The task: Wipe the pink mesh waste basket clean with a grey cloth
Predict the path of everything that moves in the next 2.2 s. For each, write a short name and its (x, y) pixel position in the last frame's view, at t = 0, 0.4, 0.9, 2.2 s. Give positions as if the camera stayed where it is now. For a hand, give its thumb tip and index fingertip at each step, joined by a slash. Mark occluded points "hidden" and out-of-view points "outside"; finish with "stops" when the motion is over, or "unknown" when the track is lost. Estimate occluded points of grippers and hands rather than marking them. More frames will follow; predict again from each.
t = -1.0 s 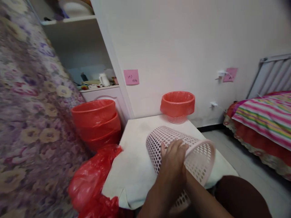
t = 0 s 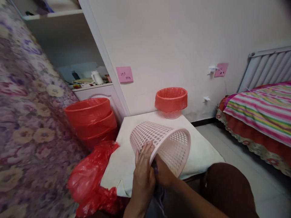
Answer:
pink mesh waste basket: (161, 148) (158, 153) (160, 147) (161, 147)
grey cloth with purple trim: (158, 185) (164, 155) (164, 185) hidden
left hand: (147, 169)/(154, 147) (145, 170)/(152, 147) (148, 165)/(156, 142) (150, 164)/(156, 139)
right hand: (150, 171)/(147, 152) (171, 159)/(162, 153) (157, 177)/(149, 168) (159, 156)/(154, 148)

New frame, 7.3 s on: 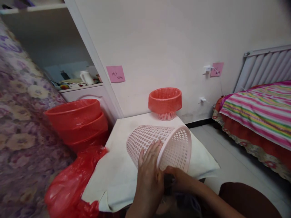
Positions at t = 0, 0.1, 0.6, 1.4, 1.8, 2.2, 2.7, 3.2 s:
pink mesh waste basket: (160, 151) (160, 153) (160, 152) (160, 157) (161, 158) (146, 145) stops
grey cloth with purple trim: (170, 183) (170, 173) (173, 184) (164, 170) (163, 168) (161, 169) (156, 170) (164, 166)
left hand: (153, 173)/(163, 145) (153, 172)/(163, 145) (157, 163)/(165, 139) (153, 182)/(153, 163) (149, 182)/(148, 160) (129, 154)/(128, 140) (157, 177)/(143, 161) (156, 173)/(155, 168)
right hand: (169, 186)/(164, 181) (175, 178)/(168, 173) (172, 188)/(167, 179) (162, 162)/(163, 145) (160, 163)/(155, 156) unknown

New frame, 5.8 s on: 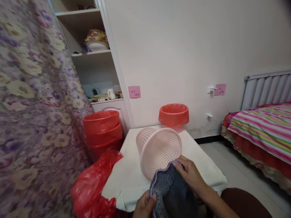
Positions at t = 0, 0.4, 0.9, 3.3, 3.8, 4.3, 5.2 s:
grey cloth with purple trim: (173, 193) (159, 203) (161, 202) (193, 202) (186, 205) (175, 204) (175, 205)
right hand: (172, 165)/(172, 172) (162, 202)/(159, 202) (166, 206)/(165, 201) unknown

